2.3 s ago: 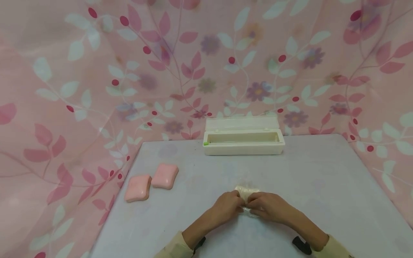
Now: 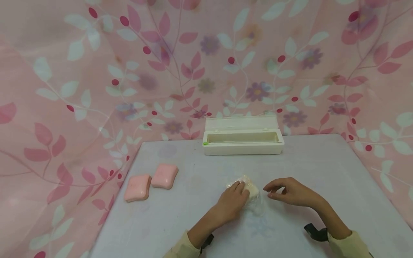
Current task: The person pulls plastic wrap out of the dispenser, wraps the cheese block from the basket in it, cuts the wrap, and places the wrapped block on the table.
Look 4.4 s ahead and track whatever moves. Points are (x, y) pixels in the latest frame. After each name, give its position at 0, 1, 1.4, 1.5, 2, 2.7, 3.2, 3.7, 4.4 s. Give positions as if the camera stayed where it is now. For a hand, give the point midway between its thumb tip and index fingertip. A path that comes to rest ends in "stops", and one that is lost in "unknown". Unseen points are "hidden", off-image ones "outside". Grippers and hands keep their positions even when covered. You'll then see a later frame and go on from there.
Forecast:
left hand: (242, 198) (243, 205) (238, 202) (237, 200) (238, 191) (240, 193) (236, 196) (237, 184) (243, 197)
right hand: (266, 195) (246, 216) (245, 207) (246, 203) (247, 192) (244, 195) (251, 197) (252, 185) (249, 199)

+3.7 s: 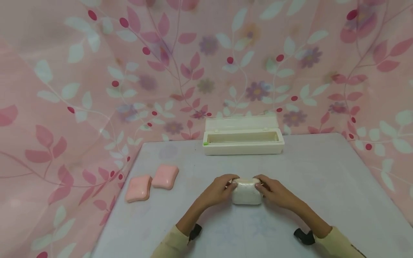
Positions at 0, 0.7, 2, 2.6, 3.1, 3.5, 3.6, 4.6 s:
white cheese block wrapped in plastic: (247, 192) (248, 195) (306, 182) stops
left hand: (237, 184) (243, 197) (224, 165) (225, 144) (226, 144) (225, 141) (224, 139) unknown
right hand: (252, 185) (249, 199) (296, 160) (260, 143) (262, 142) (260, 136) (260, 134) unknown

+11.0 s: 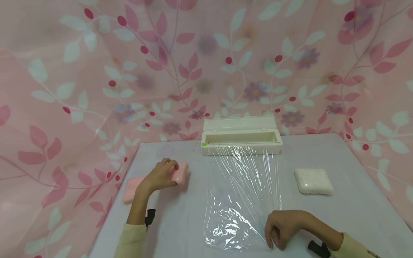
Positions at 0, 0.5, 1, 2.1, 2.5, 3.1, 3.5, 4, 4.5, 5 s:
pink square block: (177, 173) (218, 175) (242, 192) stops
clear plastic wrap sheet: (243, 199) (243, 199) (243, 200) (243, 199) (243, 198) (243, 186) (243, 183) (242, 182) stops
left hand: (175, 178) (219, 181) (245, 197) (220, 245) (211, 246) (213, 203) (215, 182) (216, 183) (229, 200) (234, 204)
right hand: (276, 251) (276, 251) (276, 251) (275, 250) (276, 249) (275, 210) (271, 185) (267, 184) (259, 189) (251, 198)

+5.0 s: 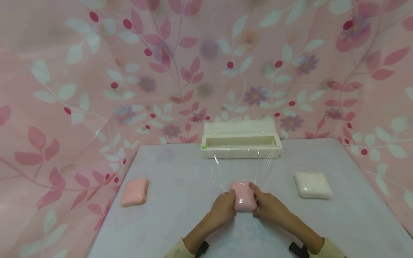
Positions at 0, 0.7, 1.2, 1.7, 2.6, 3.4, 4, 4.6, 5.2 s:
pink square block: (243, 196) (243, 177) (241, 167) (241, 165) stops
clear plastic wrap sheet: (243, 182) (244, 171) (243, 164) (243, 164) (244, 166) (245, 162) stops
small green slide cutter: (204, 148) (204, 148) (204, 148) (204, 148) (204, 148) (204, 148) (204, 147) (204, 148) (279, 145)
left hand: (234, 207) (233, 176) (230, 161) (224, 156) (205, 147) stops
right hand: (251, 201) (252, 173) (250, 160) (250, 159) (251, 160) (231, 142) (207, 146) (205, 148) (277, 147)

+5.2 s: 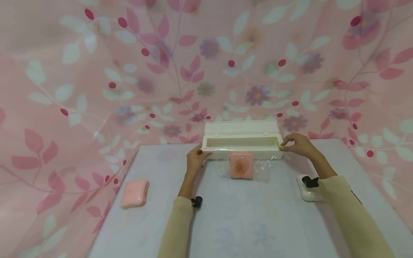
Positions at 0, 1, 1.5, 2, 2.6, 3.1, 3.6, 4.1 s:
pink square block: (242, 166) (242, 166) (242, 166) (242, 166) (242, 166) (244, 169) (244, 171) (244, 174)
clear plastic wrap sheet: (245, 166) (245, 166) (245, 166) (255, 172) (257, 173) (259, 175) (259, 178) (255, 180)
left hand: (206, 147) (211, 152) (211, 155) (214, 156) (218, 166) (226, 175) stops
right hand: (279, 148) (280, 149) (279, 153) (278, 158) (274, 162) (269, 173) (271, 172) (267, 176)

